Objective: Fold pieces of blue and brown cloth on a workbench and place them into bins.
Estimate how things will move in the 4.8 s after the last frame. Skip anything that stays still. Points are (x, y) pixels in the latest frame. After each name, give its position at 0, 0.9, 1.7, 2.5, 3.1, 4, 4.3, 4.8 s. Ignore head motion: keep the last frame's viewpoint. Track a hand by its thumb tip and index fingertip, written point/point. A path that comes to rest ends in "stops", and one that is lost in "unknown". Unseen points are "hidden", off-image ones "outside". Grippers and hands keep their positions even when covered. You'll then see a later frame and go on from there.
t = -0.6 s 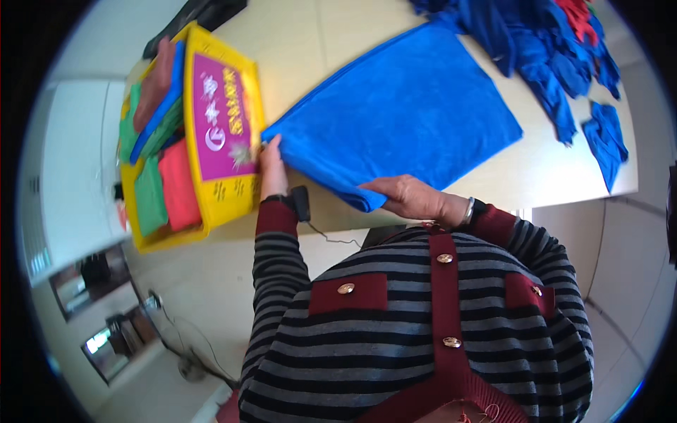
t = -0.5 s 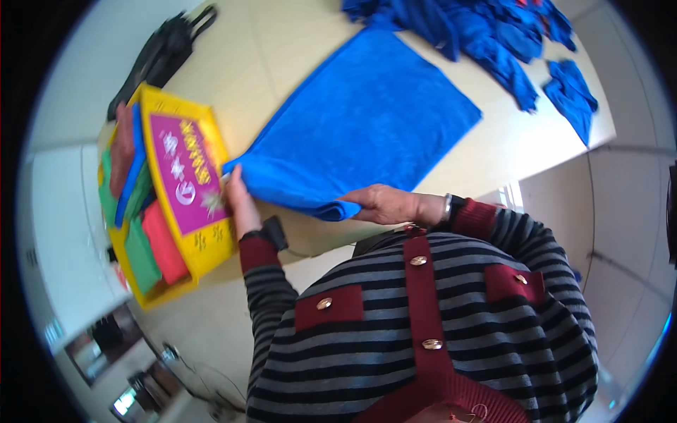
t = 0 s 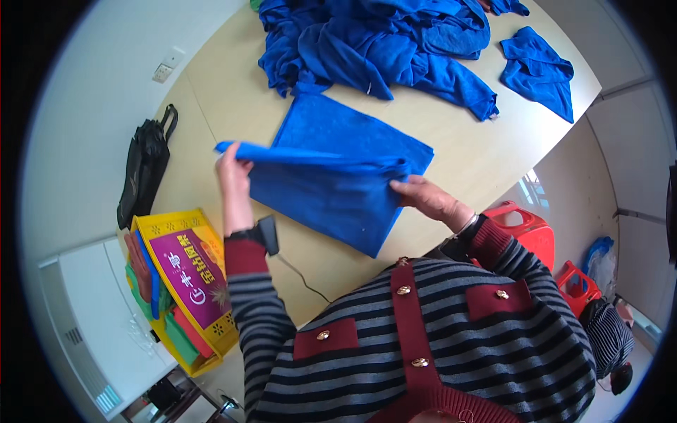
blue microfiber towel: (333, 174) (351, 161) (333, 184) (337, 199) (344, 198) (339, 202) stops
left hand: (236, 143)/(237, 144) (299, 101)/(301, 106) (277, 194)/(264, 196) (301, 222)/(292, 206) (374, 209)/(372, 202) (323, 321)/(322, 324) (329, 339)/(327, 342) (305, 266)/(297, 256)
right hand: (389, 186)/(380, 189) (425, 161)/(422, 170) (413, 176)/(417, 166) (349, 248)/(336, 224) (392, 248)/(384, 227) (402, 245)/(387, 230) (401, 245)/(387, 229) (359, 223)/(352, 204)

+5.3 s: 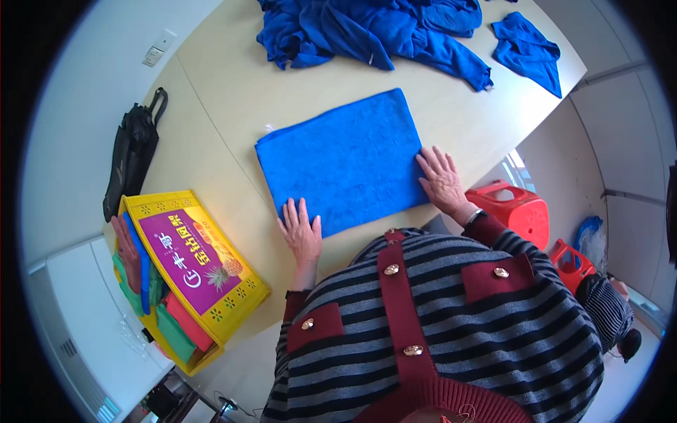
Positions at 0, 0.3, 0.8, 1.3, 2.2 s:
left hand: (316, 211)/(299, 192) (323, 158)/(311, 136) (285, 148)/(267, 138) (287, 162)/(270, 149) (301, 212)/(284, 200)
right hand: (415, 174)/(415, 147) (358, 146)/(350, 117) unknown

